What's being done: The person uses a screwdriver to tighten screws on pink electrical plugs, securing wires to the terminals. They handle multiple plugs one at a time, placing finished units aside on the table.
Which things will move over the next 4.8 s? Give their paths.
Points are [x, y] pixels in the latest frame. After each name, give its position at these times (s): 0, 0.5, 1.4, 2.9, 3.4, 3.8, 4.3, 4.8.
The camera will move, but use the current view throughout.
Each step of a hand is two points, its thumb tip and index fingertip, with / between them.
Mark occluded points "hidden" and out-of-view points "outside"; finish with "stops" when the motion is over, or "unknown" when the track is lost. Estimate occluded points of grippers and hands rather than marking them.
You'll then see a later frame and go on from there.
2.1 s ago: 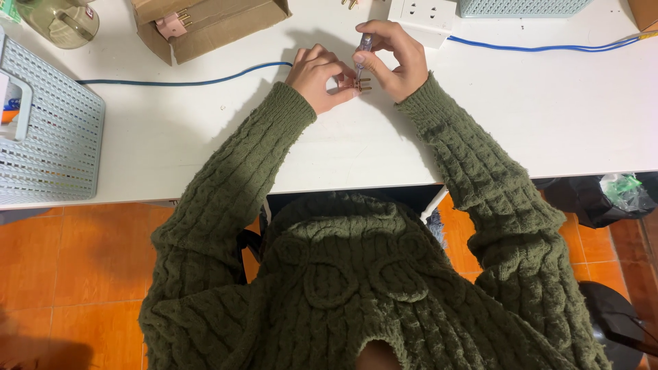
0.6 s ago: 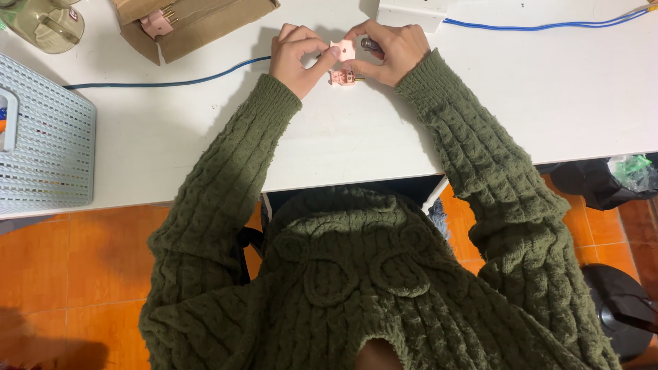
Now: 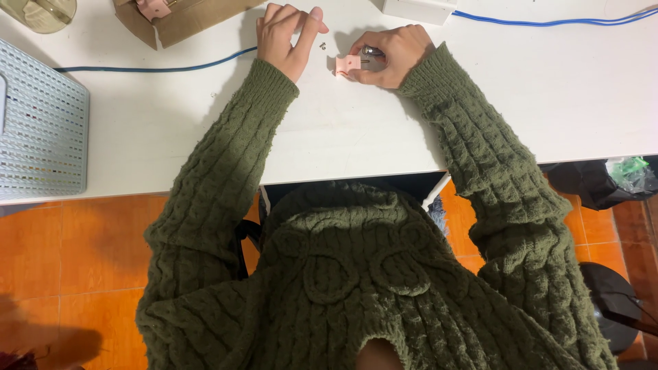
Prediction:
clear-handled screwdriver: [369, 50] [370, 52] [368, 53] [350, 31] [331, 39] [344, 32] [356, 19] [368, 8]
pink two-pin plug: [349, 68] [348, 69] [347, 67] outside outside [313, 1] [327, 10] [333, 18]
left hand: [316, 12]/[325, 35] [320, 42]/[316, 44] [343, 53]/[335, 52] [303, 4]/outside [298, 5]/outside [309, 13]/outside [327, 23]/[331, 7] [322, 17]/[333, 17]
right hand: [344, 74]/[353, 55] [349, 77]/[355, 49] [350, 77]/[359, 57] [345, 25]/[336, 21] [325, 39]/[320, 40] [339, 32]/[330, 29] [341, 19]/[344, 16] [335, 18]/[355, 6]

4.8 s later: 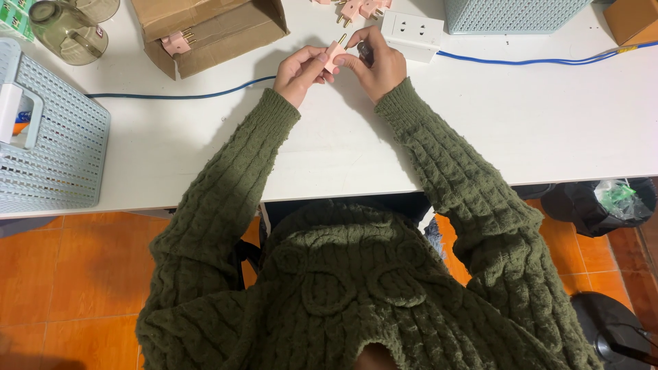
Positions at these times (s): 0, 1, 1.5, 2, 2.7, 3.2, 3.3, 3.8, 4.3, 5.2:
clear-handled screwdriver: [364, 48] [374, 29] [353, 39] [354, 44] [354, 47] [351, 48] [351, 49] [352, 49] [352, 49] [345, 56]
pink two-pin plug: [334, 57] [309, 33] [309, 34] stops
left hand: [324, 55]/[334, 56] [300, 37]/[307, 33] [300, 37]/[306, 36] [299, 38]/[306, 36] [297, 37]/[303, 33] [296, 38]/[303, 34] stops
right hand: [336, 56]/[352, 47] [375, 26]/[387, 32] [364, 42]/[356, 34] [355, 48]/[357, 42] [355, 50]/[357, 43] [352, 53]/[354, 45] [352, 53]/[352, 45] [353, 51]/[352, 44] [352, 53]/[352, 43] [348, 56]/[345, 47]

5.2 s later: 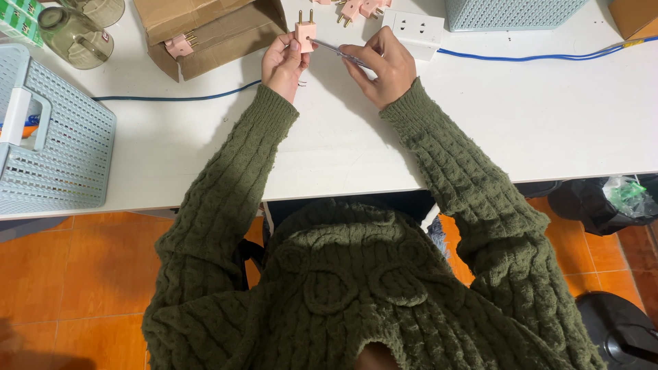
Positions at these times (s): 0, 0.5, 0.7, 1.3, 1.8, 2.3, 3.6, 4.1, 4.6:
right hand: [347, 54]/[344, 45] [349, 54]/[348, 45] [349, 53]/[350, 44] [344, 56]/[352, 51] [345, 57]/[353, 51] [346, 55]/[352, 53] [346, 59]/[355, 51] [346, 58]/[355, 51] [346, 57]/[347, 63]

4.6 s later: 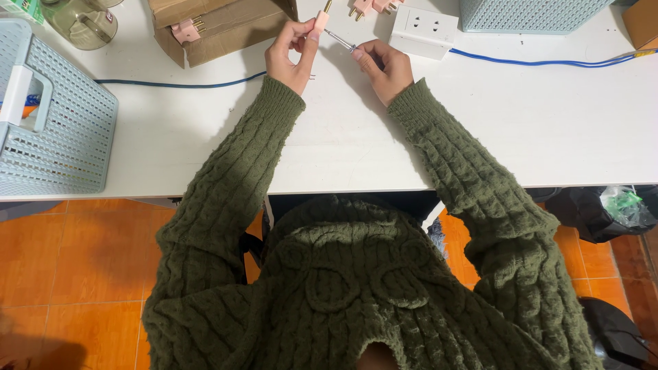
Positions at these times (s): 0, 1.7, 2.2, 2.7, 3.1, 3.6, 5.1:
clear-handled screwdriver: [354, 48] hidden [381, 69] stops
blue cable with stripped end: [200, 86] [200, 86] [200, 86] [200, 86] [200, 86] [214, 98] [211, 89]
left hand: [313, 34]/[317, 29] [260, 63]/[246, 46] [260, 67]/[242, 52] [260, 72]/[243, 55] [264, 75]/[246, 56] [318, 89]/[306, 77] [327, 60]/[323, 69]

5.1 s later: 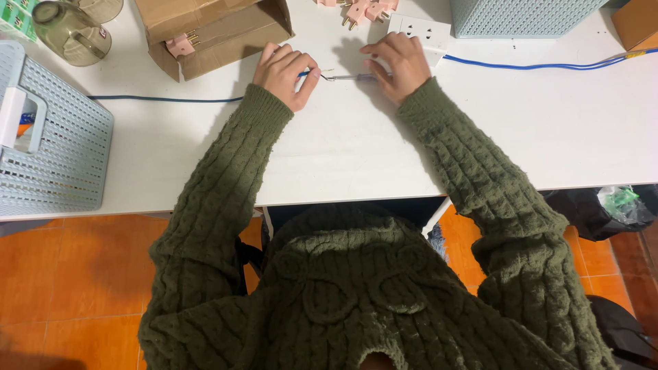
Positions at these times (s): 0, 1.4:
pink two-pin plug: [357, 12] [345, 28]
right hand: [365, 62]/[362, 54] [376, 50]/[377, 58]

